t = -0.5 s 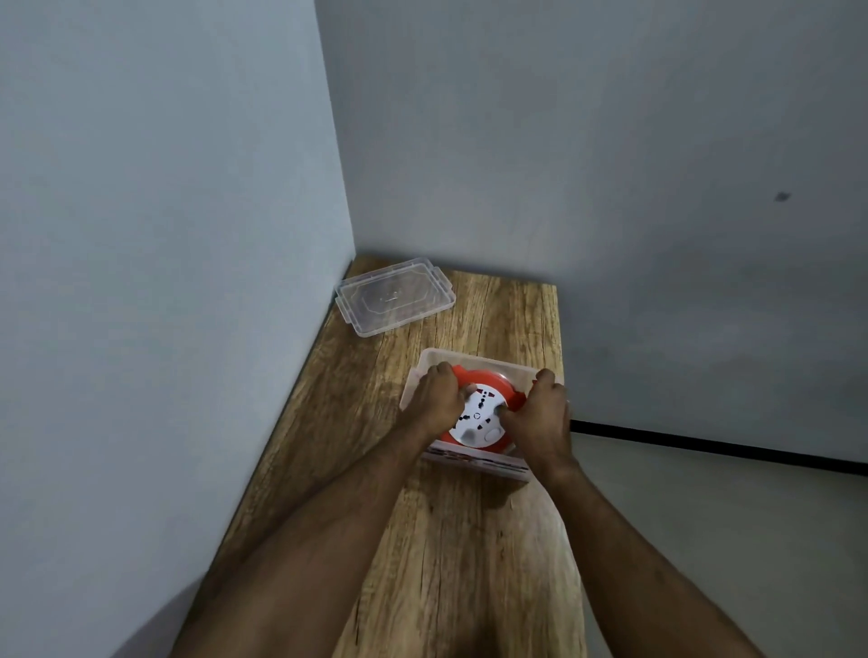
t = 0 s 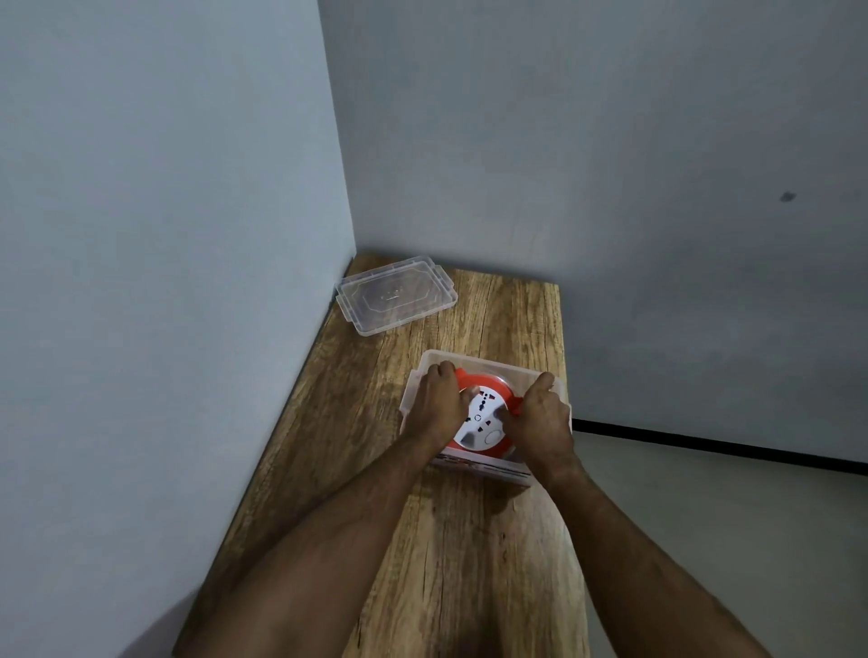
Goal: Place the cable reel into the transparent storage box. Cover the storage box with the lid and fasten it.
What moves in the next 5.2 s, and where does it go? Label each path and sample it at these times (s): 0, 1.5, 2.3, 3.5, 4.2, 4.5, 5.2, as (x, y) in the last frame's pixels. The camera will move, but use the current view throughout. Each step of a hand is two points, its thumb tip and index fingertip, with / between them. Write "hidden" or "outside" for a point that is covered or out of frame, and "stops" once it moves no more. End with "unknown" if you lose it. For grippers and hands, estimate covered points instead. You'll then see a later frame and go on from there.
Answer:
red and white cable reel: (479, 414) (462, 398) stops
clear plastic lid: (396, 294) (387, 290) (395, 282) (485, 367) (487, 409) (487, 408) (477, 392)
left hand: (475, 382)/(455, 370) (343, 292)/(341, 296) (348, 287)/(347, 288) (414, 331)/(410, 346) (421, 370)/(412, 385) (421, 366)/(412, 378) (472, 381)/(446, 337)
right hand: (499, 410)/(537, 379) (424, 264)/(437, 252) (436, 264)/(442, 260) (561, 341)/(568, 338) (563, 388)/(556, 395) (560, 385)/(552, 393) (543, 367)/(540, 405)

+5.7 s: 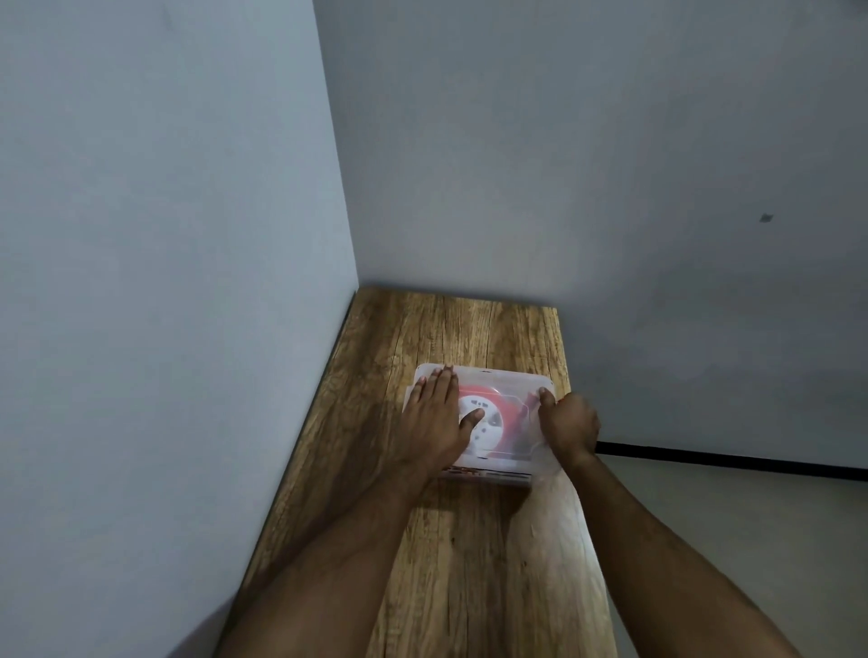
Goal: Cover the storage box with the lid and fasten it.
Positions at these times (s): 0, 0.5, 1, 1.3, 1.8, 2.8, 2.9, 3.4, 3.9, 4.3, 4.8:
red and white cable reel: (483, 421) (483, 421) (483, 421) (483, 421) (483, 421) (483, 421) (477, 421) (471, 398) (464, 306) (465, 293) (464, 293)
clear plastic lid: (484, 418) (483, 418) (484, 417) (484, 416) (483, 416) (484, 416) (483, 413) (480, 392) (473, 305) (472, 294) (468, 289)
transparent storage box with red latches: (484, 433) (484, 433) (484, 433) (484, 433) (484, 433) (483, 429) (482, 427) (479, 406) (471, 316) (470, 302) (467, 299)
left hand: (477, 409)/(448, 369) (469, 401)/(450, 365) (427, 384)/(423, 409) (435, 387)/(428, 409) (427, 390)/(414, 390) (439, 399)/(409, 373) (441, 399)/(417, 391) (439, 381)/(423, 387) (436, 294)/(424, 302) (439, 281)/(432, 288) (428, 269)/(398, 261)
right hand: (544, 390)/(555, 415) (473, 408)/(492, 389) (471, 419)/(490, 383) (473, 427)/(492, 387) (474, 415)/(490, 386) (519, 404)/(555, 384) (519, 402)/(550, 391) (517, 387)/(524, 390) (508, 301)/(514, 307) (502, 284)/(508, 294) (500, 275)/(534, 261)

